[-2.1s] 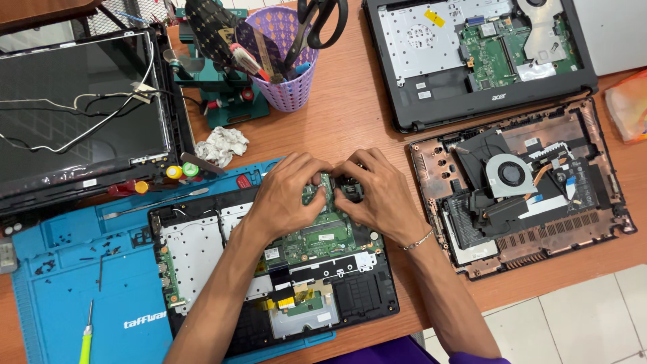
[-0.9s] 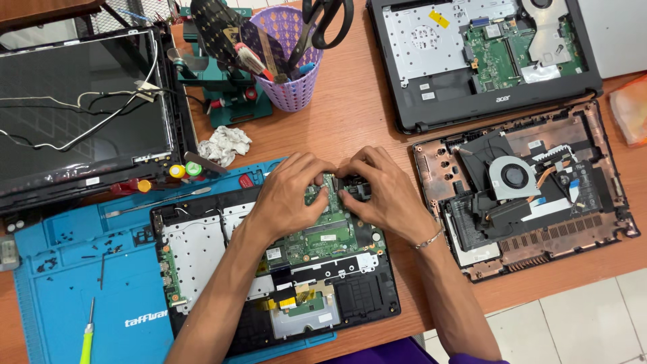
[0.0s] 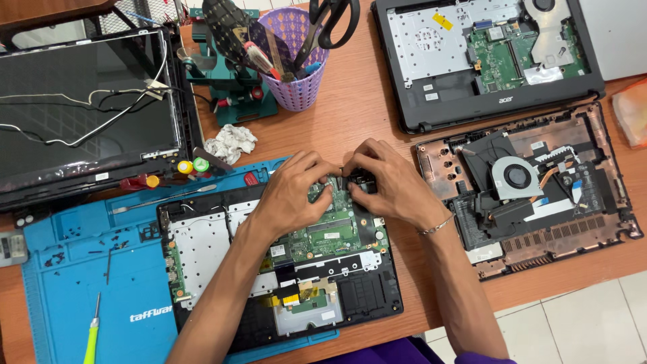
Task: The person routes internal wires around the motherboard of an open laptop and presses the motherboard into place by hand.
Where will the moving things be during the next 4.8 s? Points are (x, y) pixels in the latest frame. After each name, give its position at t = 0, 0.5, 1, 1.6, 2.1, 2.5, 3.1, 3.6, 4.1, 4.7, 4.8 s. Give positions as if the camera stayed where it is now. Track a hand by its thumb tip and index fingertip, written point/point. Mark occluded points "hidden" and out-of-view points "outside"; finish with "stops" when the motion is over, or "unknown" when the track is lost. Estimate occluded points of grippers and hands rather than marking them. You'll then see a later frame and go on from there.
left hand: (327, 190)/(336, 174) (342, 190)/(339, 175) (343, 191)/(339, 173) (343, 180)/(344, 175) (342, 174)/(345, 158) (338, 172)/(341, 155) (337, 174)/(341, 154) (336, 175)/(341, 162) (332, 180)/(344, 166) (327, 179)/(340, 161) (327, 179)/(339, 162)
right hand: (352, 189)/(350, 173) (362, 181)/(359, 159) (366, 183)/(361, 161) (361, 185)/(358, 165) (353, 192)/(355, 175) (351, 190)/(353, 172) (351, 184)/(356, 174) (352, 178)/(358, 176) (353, 182)/(357, 172) (344, 192)/(348, 172) (345, 191)/(348, 174)

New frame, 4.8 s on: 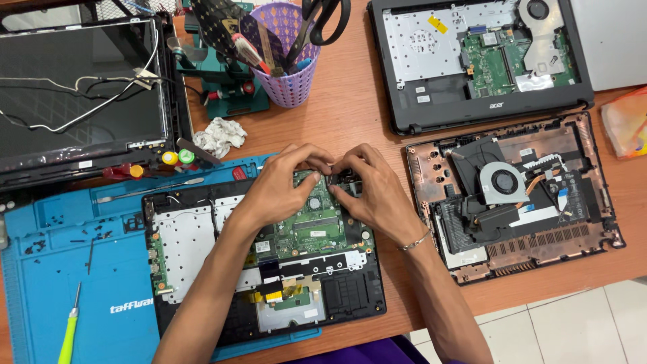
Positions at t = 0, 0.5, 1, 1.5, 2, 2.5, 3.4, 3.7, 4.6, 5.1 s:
left hand: (315, 176)/(328, 160) (320, 182)/(327, 168) (318, 179)/(328, 168) (315, 176)/(329, 168) (313, 175)/(324, 166) (317, 175)/(321, 166) (321, 176)/(322, 172) (314, 183)/(322, 178) (314, 208)/(327, 179) (307, 180)/(333, 169)
right hand: (333, 189)/(338, 172) (339, 180)/(343, 174) (342, 177)/(345, 174) (344, 176)/(347, 170) (332, 188)/(339, 167) (335, 188)/(343, 168) (336, 186)/(340, 167) stops

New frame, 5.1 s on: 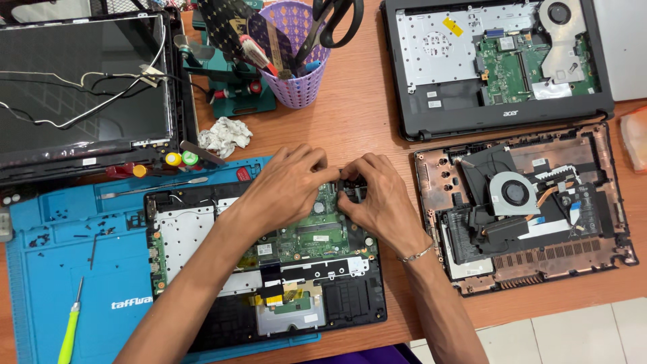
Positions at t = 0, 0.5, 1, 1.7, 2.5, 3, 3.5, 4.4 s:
left hand: (310, 187)/(337, 177) (305, 193)/(327, 186) (304, 195)/(329, 186) (300, 202)/(327, 185) (307, 207)/(326, 186) (303, 209)/(327, 188) (300, 211)/(326, 186) (294, 214)/(326, 188)

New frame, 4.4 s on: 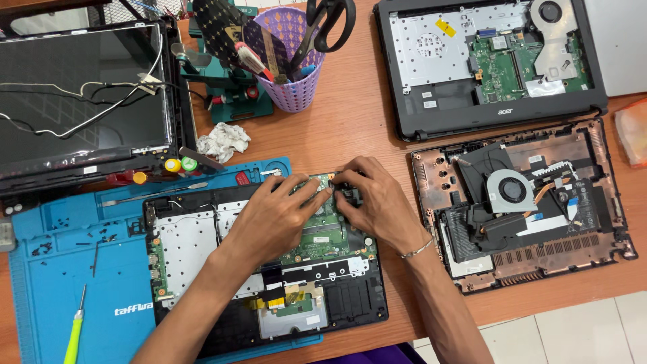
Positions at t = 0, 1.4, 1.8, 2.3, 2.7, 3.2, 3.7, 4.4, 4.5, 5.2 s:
left hand: (294, 217)/(325, 190) (307, 213)/(329, 187) (307, 216)/(331, 189) (312, 218)/(332, 192) (314, 224)/(332, 188) (316, 221)/(333, 193) (319, 225)/(333, 191) (327, 223)/(334, 192) (328, 224)/(335, 191) (335, 223)/(335, 192)
right hand: (339, 197)/(339, 181) (343, 188)/(345, 171) (342, 187)/(345, 170) (342, 187)/(343, 170) stops

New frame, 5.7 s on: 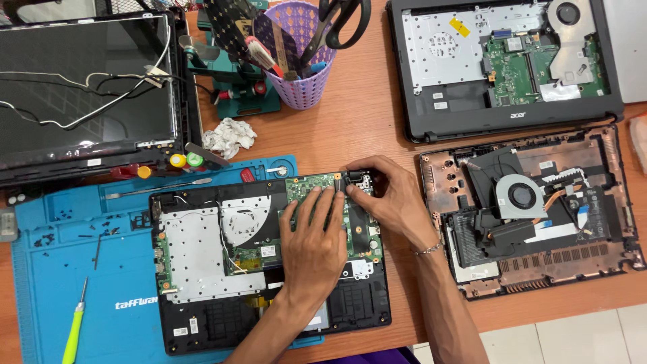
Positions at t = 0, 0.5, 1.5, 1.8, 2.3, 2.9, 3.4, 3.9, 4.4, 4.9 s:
left hand: (336, 226)/(337, 195) (338, 224)/(338, 193) (336, 225)/(339, 191) (340, 219)/(338, 188) (336, 226)/(337, 191) (340, 224)/(336, 194) (333, 227)/(334, 196) (320, 229)/(328, 201) (315, 226)/(325, 199) (315, 227)/(325, 200)
right hand: (350, 189)/(350, 167) (347, 185)/(349, 167) (347, 184)/(351, 168) (351, 187)/(351, 169) (348, 188)/(349, 166) (345, 187)/(348, 167) (341, 184)/(346, 169) (338, 187)/(347, 171) (338, 183)/(347, 172) (341, 182)/(348, 165)

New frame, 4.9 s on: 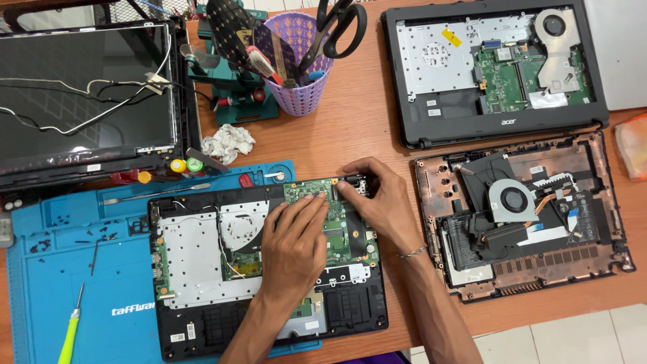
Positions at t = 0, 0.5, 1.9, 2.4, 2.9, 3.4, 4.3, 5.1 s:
left hand: (314, 230)/(324, 204) (316, 229)/(324, 205) (316, 231)/(324, 205) (316, 229)/(324, 205) (331, 232)/(335, 201) (341, 233)/(336, 201) (350, 232)/(337, 196) (346, 233)/(338, 204)

